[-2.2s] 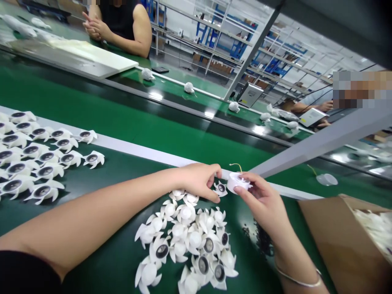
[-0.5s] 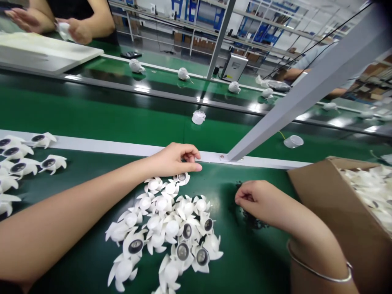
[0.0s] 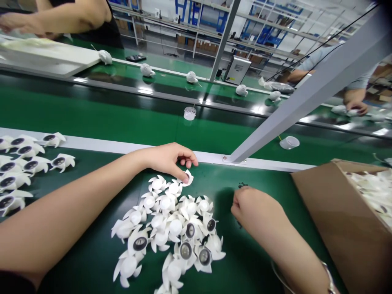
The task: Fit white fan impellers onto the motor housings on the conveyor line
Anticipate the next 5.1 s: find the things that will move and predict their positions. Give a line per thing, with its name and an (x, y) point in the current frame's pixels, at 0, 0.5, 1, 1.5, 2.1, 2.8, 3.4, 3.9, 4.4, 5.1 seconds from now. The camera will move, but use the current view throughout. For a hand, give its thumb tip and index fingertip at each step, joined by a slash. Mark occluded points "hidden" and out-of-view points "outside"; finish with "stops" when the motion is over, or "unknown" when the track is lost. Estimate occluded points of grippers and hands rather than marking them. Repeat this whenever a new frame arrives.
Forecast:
white motor housing with wire: (289, 143) (289, 143) (289, 143) (289, 143) (289, 143) (254, 134) (202, 175) (198, 179) (208, 168) (207, 141)
white fan impeller: (187, 177) (194, 176) (198, 183) (196, 181) (198, 184) (197, 179) (195, 181) hidden hidden hidden
white fan impeller: hidden hidden hidden hidden (174, 190) (174, 190) (174, 190) (174, 190) (174, 188) (191, 171)
left hand: (189, 184)/(196, 168) (200, 180)/(198, 170) (197, 190)/(210, 176) (195, 188)/(209, 177) (197, 190)/(208, 176) (199, 186)/(210, 170) (202, 156)/(203, 155) (201, 173)/(201, 167) (171, 192)/(183, 184) (186, 178)/(198, 172)
right hand: (245, 205)/(241, 211) (239, 192)/(240, 197) (208, 185)/(206, 187) (203, 185)/(202, 183) (220, 187)/(215, 187) (254, 139)/(253, 131) (206, 185)/(205, 178) (202, 186)/(200, 180) (219, 177)/(215, 167) (240, 203)/(239, 213)

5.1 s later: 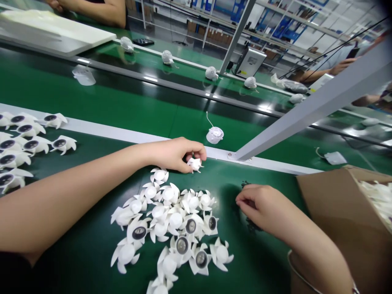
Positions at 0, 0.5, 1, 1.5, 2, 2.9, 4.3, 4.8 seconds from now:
white motor housing with wire: (335, 158) (335, 158) (335, 158) (335, 158) (335, 158) (294, 146) (206, 173) (222, 129)
white fan impeller: (195, 164) (202, 172) (203, 178) (202, 178) (204, 178) (204, 177) hidden hidden
left hand: (189, 171)/(202, 166) (191, 174)/(206, 175) (197, 184)/(210, 169) (196, 184)/(212, 167) (196, 184)/(210, 167) (197, 183)/(209, 168) (197, 168)/(201, 160) (161, 177)/(174, 175)
right hand: (242, 200)/(240, 211) (239, 197)/(241, 204) (209, 180)/(208, 184) (206, 180)/(205, 183) (257, 166)/(253, 163) (279, 147)/(301, 147) (209, 182)/(206, 177) (244, 187)/(242, 192)

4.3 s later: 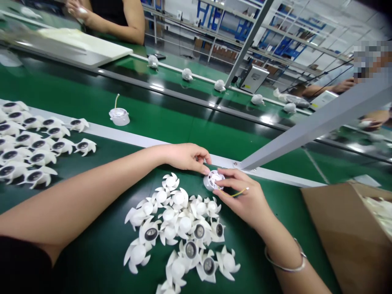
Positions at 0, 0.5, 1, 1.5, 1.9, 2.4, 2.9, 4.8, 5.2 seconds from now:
white motor housing with wire: (214, 180) (78, 98) stops
white motor housing with wire: (366, 180) (366, 180) (366, 180) (366, 180) (366, 180) (366, 180) (366, 180) (299, 174) (233, 181)
white fan impeller: (171, 181) (174, 179) (200, 164) (204, 177) (208, 187) (206, 187) (208, 187) (211, 184) (211, 184)
left hand: (207, 175)/(209, 167) (173, 181)/(184, 180) (200, 171)/(202, 174) (202, 187)/(213, 179) (205, 198)/(226, 174) (202, 195)/(222, 177) (203, 197)/(219, 180) stops
right hand: (218, 189)/(215, 184) (251, 196)/(249, 201) (249, 215)/(247, 225) (246, 210)/(248, 216) (220, 190)/(218, 193) (212, 189)/(211, 190) (228, 188)/(224, 182) (349, 162)/(348, 163) (267, 165)/(264, 172)

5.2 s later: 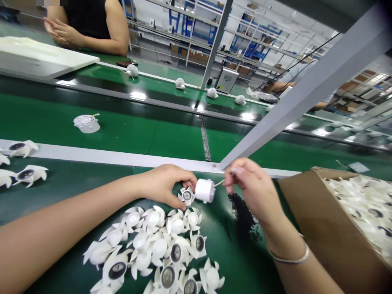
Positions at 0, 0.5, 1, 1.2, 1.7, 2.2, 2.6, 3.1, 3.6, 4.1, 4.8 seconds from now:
white motor housing with wire: (205, 190) (203, 187) (193, 190) (186, 192) (188, 191) (198, 158) stops
white fan impeller: hidden hidden (174, 222) (174, 222) (174, 222) (174, 222) (180, 216) (186, 179) (190, 194) stops
left hand: (184, 209)/(195, 191) (183, 210)/(197, 191) (192, 187)/(195, 172) (191, 190)/(194, 176) (191, 190)/(192, 176) (172, 241)/(183, 210) (177, 223)/(183, 213) (183, 185)/(188, 184) (187, 204)/(197, 189) stops
right hand: (237, 167)/(235, 175) (207, 199)/(201, 179) (197, 200)/(198, 185) (194, 200)/(189, 195) (193, 199)/(189, 195) (212, 180)/(213, 162) (229, 213)/(228, 223) (229, 217)/(229, 228) (213, 203)/(213, 207) (195, 197)/(195, 198) (250, 169)/(248, 168)

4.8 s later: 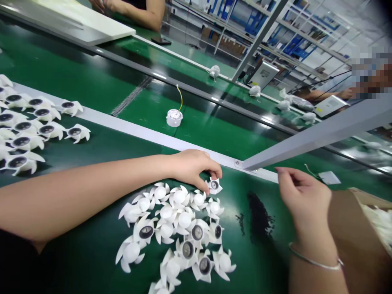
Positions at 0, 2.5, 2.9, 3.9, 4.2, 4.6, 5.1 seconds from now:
white motor housing with wire: (330, 177) hidden (228, 172) (214, 170) (213, 165) (218, 164) (223, 169)
white fan impeller: (214, 185) (220, 174) (214, 174) hidden hidden hidden hidden
left hand: (208, 193)/(219, 180) (216, 176)/(229, 141) (219, 146)/(222, 134) (219, 154)/(222, 146) (219, 154)/(222, 147) (212, 178)/(221, 153) (213, 168)/(218, 162)

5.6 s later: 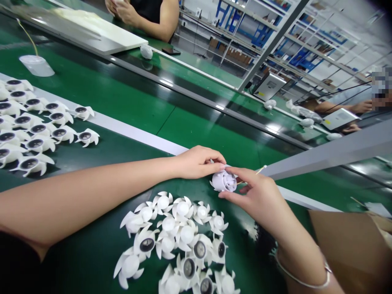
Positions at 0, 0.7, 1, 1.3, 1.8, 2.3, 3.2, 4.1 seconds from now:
white motor housing with wire: (224, 181) (217, 176) (217, 177) (216, 177) (219, 181) (220, 181) (227, 147) (227, 147)
white fan impeller: (202, 212) (202, 212) (202, 212) (202, 212) (202, 212) (202, 212) (210, 204) (220, 196)
left hand: (224, 168)/(226, 168) (221, 181)/(226, 167) (216, 185)/(224, 162) (215, 183)/(221, 162) (221, 181)/(218, 170) (222, 169)/(211, 166) (212, 203)/(215, 203) (216, 206)/(226, 189)
right hand: (221, 192)/(222, 170) (213, 190)/(213, 171) (212, 190)/(214, 169) (210, 192)/(213, 169) (214, 198)/(214, 166) (218, 194)/(217, 175) (261, 233)/(266, 239) (236, 202)/(235, 207)

